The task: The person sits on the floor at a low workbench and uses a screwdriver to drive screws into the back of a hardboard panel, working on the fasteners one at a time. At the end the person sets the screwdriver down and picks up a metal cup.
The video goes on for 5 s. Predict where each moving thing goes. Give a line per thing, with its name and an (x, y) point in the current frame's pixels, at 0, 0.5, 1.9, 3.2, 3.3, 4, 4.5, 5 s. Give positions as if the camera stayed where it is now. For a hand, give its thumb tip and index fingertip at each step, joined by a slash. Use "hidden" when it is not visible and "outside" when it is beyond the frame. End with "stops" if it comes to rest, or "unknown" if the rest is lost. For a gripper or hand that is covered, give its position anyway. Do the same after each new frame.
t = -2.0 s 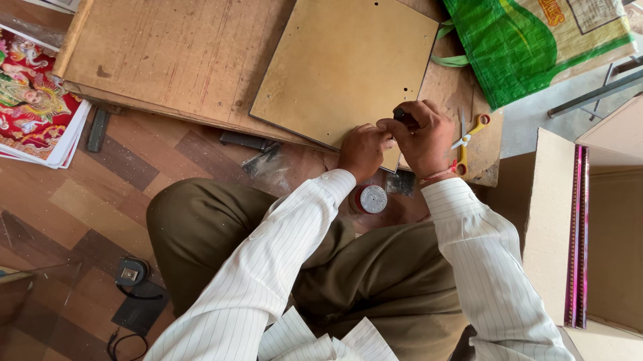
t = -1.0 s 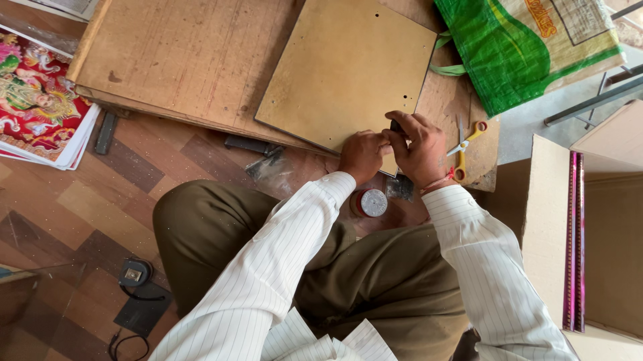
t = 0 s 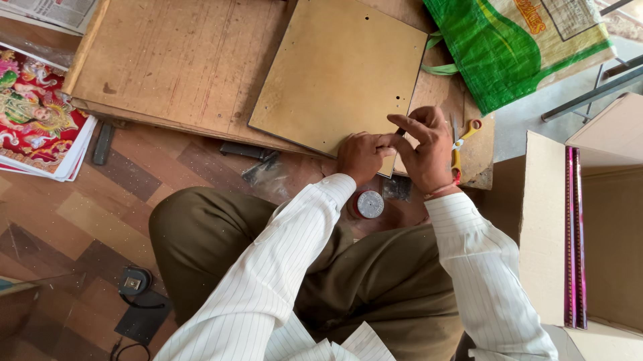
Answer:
black-handled screwdriver: (400, 131) (403, 137) (435, 146) (415, 155) (414, 154) (397, 154) stops
left hand: (394, 150)/(395, 143) (387, 151)/(381, 149) (379, 147)/(367, 146) (377, 137)/(371, 138) (377, 126)/(371, 130) (373, 146)/(375, 142) stops
right hand: (391, 138)/(394, 115) (391, 133)/(389, 115) (426, 141)/(426, 131) (400, 152)/(402, 152) (398, 152)/(400, 153) (385, 155)/(387, 150) stops

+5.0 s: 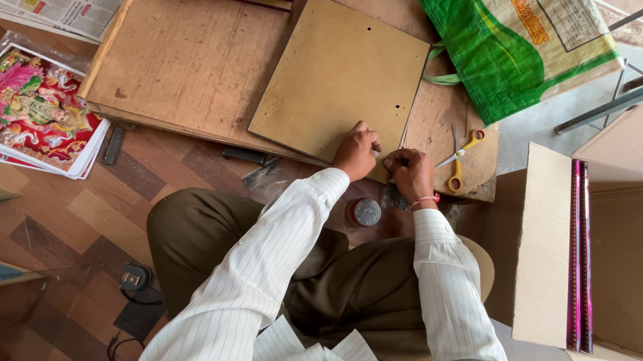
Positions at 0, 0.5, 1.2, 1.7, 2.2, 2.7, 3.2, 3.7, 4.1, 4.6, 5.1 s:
black-handled screwdriver: (402, 162) (403, 160) (399, 160) (421, 183) (431, 164) (415, 158) (413, 154) (411, 155) (410, 153) stops
right hand: (388, 163)/(390, 160) (387, 159)/(389, 159) (383, 160)/(387, 156) (434, 146)/(430, 142) (429, 146)/(447, 140) (414, 159)/(437, 130) (412, 157)/(431, 129) (410, 158)/(424, 131) (412, 155)/(420, 138) (411, 147)/(432, 123) (404, 152)/(429, 122)

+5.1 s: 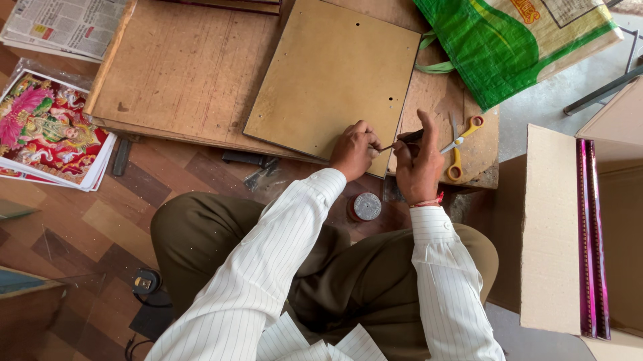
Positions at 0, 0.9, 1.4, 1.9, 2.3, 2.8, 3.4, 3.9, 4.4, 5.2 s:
black-handled screwdriver: (404, 140) (407, 144) (409, 147) (414, 159) (416, 157) (419, 147) (442, 153) (399, 158) stops
right hand: (400, 144)/(422, 111) (404, 147)/(421, 123) (403, 148)/(421, 131) (402, 153)/(418, 159) (407, 152)/(434, 137) (414, 143)/(425, 140) (440, 150)/(445, 138) (386, 158)/(389, 152) stops

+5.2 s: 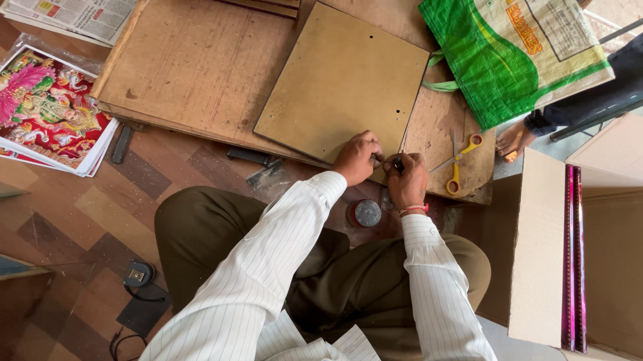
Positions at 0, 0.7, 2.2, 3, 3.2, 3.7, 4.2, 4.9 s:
black-handled screwdriver: (398, 165) (402, 164) (405, 162) (420, 158) (412, 157) stops
right hand: (387, 166)/(391, 160) (388, 167)/(393, 162) (388, 160)/(391, 161) (425, 149)/(435, 142) (418, 151)/(427, 143) (414, 152)/(424, 145) (416, 152)/(426, 147) (412, 153)/(421, 149)

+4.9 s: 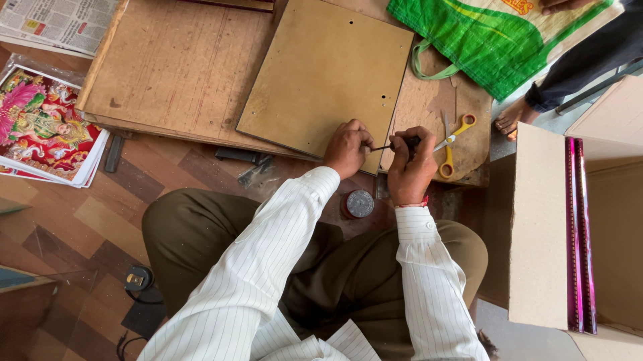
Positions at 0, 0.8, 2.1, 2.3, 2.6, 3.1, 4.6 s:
right hand: (399, 139)/(408, 134) (406, 137)/(415, 132) (394, 140)/(412, 132) (391, 139)/(413, 123) (396, 141)/(415, 117) (395, 137)/(417, 115) (399, 133)/(422, 106)

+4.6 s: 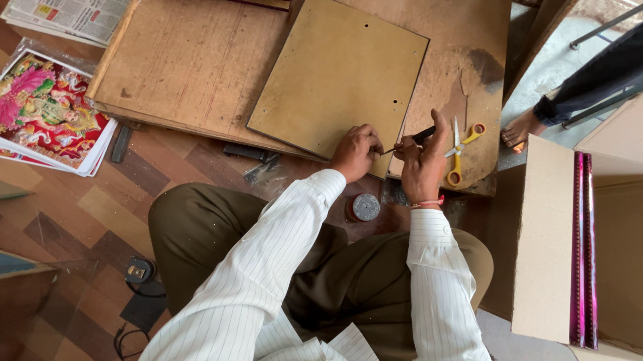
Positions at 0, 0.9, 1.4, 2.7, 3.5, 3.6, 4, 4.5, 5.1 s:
left hand: (377, 154)/(380, 152) (377, 154)/(381, 153) (378, 152)/(381, 152) (379, 150)/(392, 147) (388, 150)/(389, 148) (391, 155)/(389, 150) (391, 151)/(389, 147) (389, 150)/(388, 147) (377, 146)/(385, 144)
right hand: (409, 139)/(434, 113) (398, 140)/(424, 118) (402, 138)/(426, 116) (404, 134)/(412, 120) (408, 127)/(422, 119) (410, 131)/(428, 111) (409, 130)/(420, 112) (408, 130)/(418, 112) (407, 133)/(422, 119)

